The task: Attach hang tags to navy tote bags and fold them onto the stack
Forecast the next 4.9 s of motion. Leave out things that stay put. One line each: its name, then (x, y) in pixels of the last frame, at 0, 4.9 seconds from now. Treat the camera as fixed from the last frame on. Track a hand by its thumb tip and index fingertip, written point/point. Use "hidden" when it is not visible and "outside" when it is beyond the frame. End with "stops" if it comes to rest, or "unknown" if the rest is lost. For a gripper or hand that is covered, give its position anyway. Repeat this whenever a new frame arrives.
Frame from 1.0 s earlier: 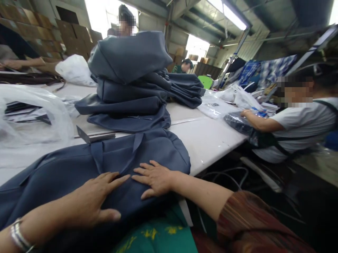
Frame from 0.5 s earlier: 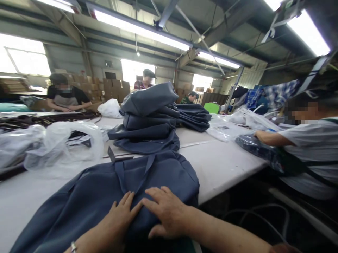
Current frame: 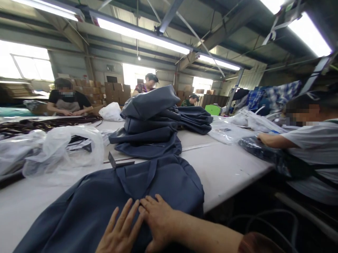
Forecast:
navy tote bag: (121, 200) (211, 144)
left hand: (121, 247)/(144, 214) (210, 159)/(217, 152)
right hand: outside/(136, 206) (213, 142)/(212, 140)

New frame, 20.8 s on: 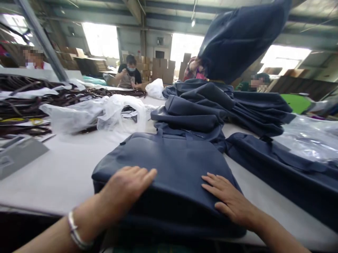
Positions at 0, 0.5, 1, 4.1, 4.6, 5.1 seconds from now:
navy tote bag: (166, 176) (163, 179) (152, 176) (196, 159) (200, 159) (201, 163)
left hand: (142, 185)/(156, 177) (99, 195)/(114, 190) unknown
right hand: (211, 206)/(201, 186) (232, 218)/(206, 202) (226, 219)/(205, 204) (234, 193)/(231, 188) (235, 200)/(243, 205) (254, 201)/(258, 211)

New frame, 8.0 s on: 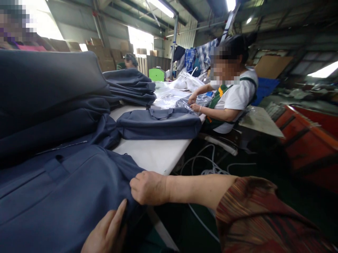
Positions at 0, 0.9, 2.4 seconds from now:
navy tote bag: (69, 197) (70, 194) (92, 180)
left hand: (115, 224)/(128, 201) (116, 220)/(135, 198) unknown
right hand: (133, 193)/(138, 193) (122, 180)/(133, 176) (147, 170)/(149, 174)

